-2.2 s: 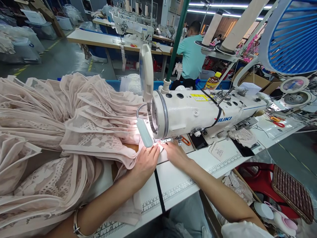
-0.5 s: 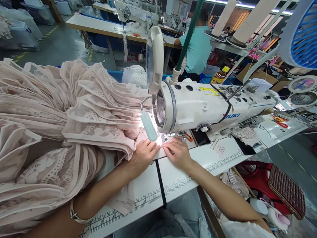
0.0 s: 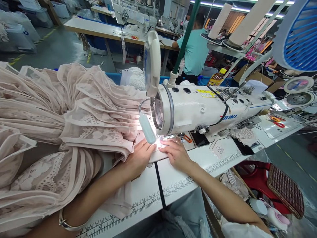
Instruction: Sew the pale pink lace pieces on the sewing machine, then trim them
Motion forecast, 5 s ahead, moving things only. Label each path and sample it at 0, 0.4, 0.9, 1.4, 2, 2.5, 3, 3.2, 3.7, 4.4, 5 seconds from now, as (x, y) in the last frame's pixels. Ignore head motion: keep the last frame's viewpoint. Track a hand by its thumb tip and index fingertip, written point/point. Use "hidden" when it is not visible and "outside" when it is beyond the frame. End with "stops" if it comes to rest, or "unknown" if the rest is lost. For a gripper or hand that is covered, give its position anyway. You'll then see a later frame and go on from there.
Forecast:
pale pink lace piece: (111, 141) (110, 144) (110, 141) (110, 141) (111, 138) (111, 136) (108, 139) (109, 138) (110, 140) (109, 139) (108, 134)
left hand: (147, 151)/(155, 148) (149, 150)/(155, 148) (150, 147)/(157, 142) (151, 149)/(152, 157) unknown
right hand: (168, 149)/(159, 151) (167, 149)/(160, 150) (168, 147)/(158, 144) (168, 146)/(158, 142) (170, 143)/(161, 142) (170, 144)/(162, 142) (168, 145)/(160, 142) (169, 145)/(160, 141) (168, 145)/(160, 141) (161, 144)/(161, 145) unknown

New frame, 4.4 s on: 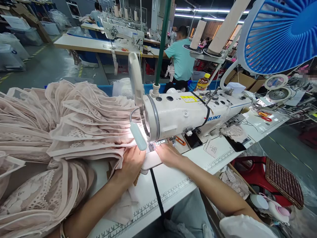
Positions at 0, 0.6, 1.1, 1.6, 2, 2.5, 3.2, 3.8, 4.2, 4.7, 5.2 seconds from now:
pale pink lace piece: hidden (116, 157) (118, 155) (110, 160) stops
left hand: (134, 158)/(141, 161) (140, 160)/(150, 155) (148, 167)/(156, 159) (144, 164)/(152, 154) (144, 165)/(153, 154) (146, 165)/(154, 155) (146, 165)/(153, 155) (146, 161)/(155, 153) (149, 166)/(156, 156) (146, 162)/(152, 157) (151, 163)/(157, 154)

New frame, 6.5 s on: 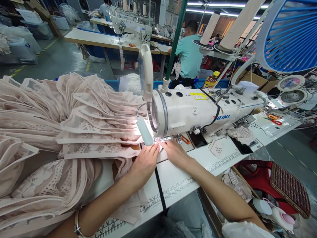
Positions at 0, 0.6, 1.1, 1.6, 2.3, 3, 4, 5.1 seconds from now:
left hand: (153, 154)/(159, 147) (148, 151)/(153, 149) (151, 148)/(154, 148) (153, 154)/(154, 156) (152, 153)/(154, 156) (146, 154)/(156, 151) (152, 139)/(153, 146) (152, 147)/(152, 143)
right hand: (167, 146)/(158, 144) (167, 148)/(156, 145) (168, 148)/(158, 145) (161, 151)/(162, 155) (167, 152)/(160, 151) (167, 150)/(158, 153) (167, 150)/(156, 145) (168, 146)/(162, 147)

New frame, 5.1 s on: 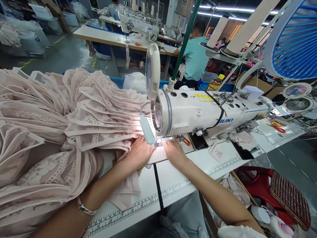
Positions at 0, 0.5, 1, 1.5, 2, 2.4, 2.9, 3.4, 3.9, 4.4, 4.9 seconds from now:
pale pink lace piece: (111, 142) (112, 142) (111, 142) (111, 142) (114, 135) (113, 138) stops
pale pink lace piece: hidden hidden hidden hidden (128, 169) (130, 159) (131, 160) (132, 150) (128, 147) (126, 146) (126, 166)
left hand: (153, 146)/(153, 142) (152, 145)/(151, 142) (152, 145)/(152, 143) (153, 145)/(151, 143) (149, 133)/(148, 130) (131, 165)/(124, 161) (133, 170)/(119, 183) (143, 169)/(155, 158) (142, 162)/(155, 157) (142, 154)/(155, 149) (159, 165)/(167, 157)
right hand: (169, 146)/(163, 147) (168, 147)/(160, 144) (169, 148)/(159, 144) (167, 148)/(158, 144) (163, 146)/(160, 146) (174, 137)/(180, 132) (145, 182)/(146, 177) (167, 152)/(168, 153) (180, 135)/(178, 132) (176, 137)/(176, 139) (170, 147)/(167, 146)

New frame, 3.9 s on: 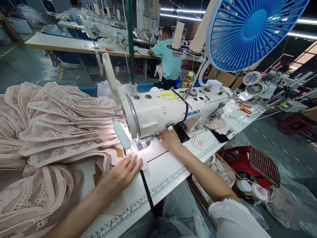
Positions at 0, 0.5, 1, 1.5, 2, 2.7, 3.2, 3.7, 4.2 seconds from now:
pale pink lace piece: (110, 157) (107, 157) (110, 177) (106, 170) (106, 168) (108, 165) stops
left hand: (126, 168)/(140, 160) (125, 160)/(138, 153) (144, 167)/(152, 157) (132, 163)/(140, 153) (131, 159)/(138, 150) (137, 164)/(145, 154) (135, 159)/(140, 156) (139, 162)/(146, 152) (138, 159)/(144, 151)
right hand: (162, 133)/(160, 131) (159, 136)/(159, 139) (153, 147)/(152, 147) (148, 150)/(149, 152) (146, 148)/(147, 148) (146, 155)/(146, 152) (147, 152)/(143, 149) (150, 148)/(142, 146) (151, 147)/(142, 145)

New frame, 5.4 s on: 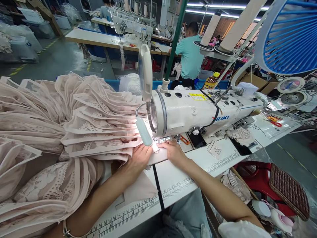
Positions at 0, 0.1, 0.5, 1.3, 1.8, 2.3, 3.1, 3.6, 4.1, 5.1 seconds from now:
pale pink lace piece: (119, 155) (119, 154) (119, 152) (120, 152) (120, 152) (119, 154) (118, 151) (119, 147) stops
left hand: (146, 152)/(152, 151) (146, 152)/(153, 148) (153, 144)/(153, 148) (151, 152)/(152, 157) (151, 152)/(153, 155) (149, 155)/(155, 152) (149, 148)/(153, 147) (152, 137)/(149, 148) (145, 147)/(151, 149) (145, 150)/(150, 151)
right hand: (167, 147)/(156, 146) (167, 148)/(156, 146) (168, 148)/(158, 144) (162, 147)/(162, 152) (164, 151)/(160, 151) (166, 151)/(158, 154) (167, 151)/(157, 149) (166, 149)/(156, 145) (166, 146)/(159, 143) (168, 147)/(159, 144)

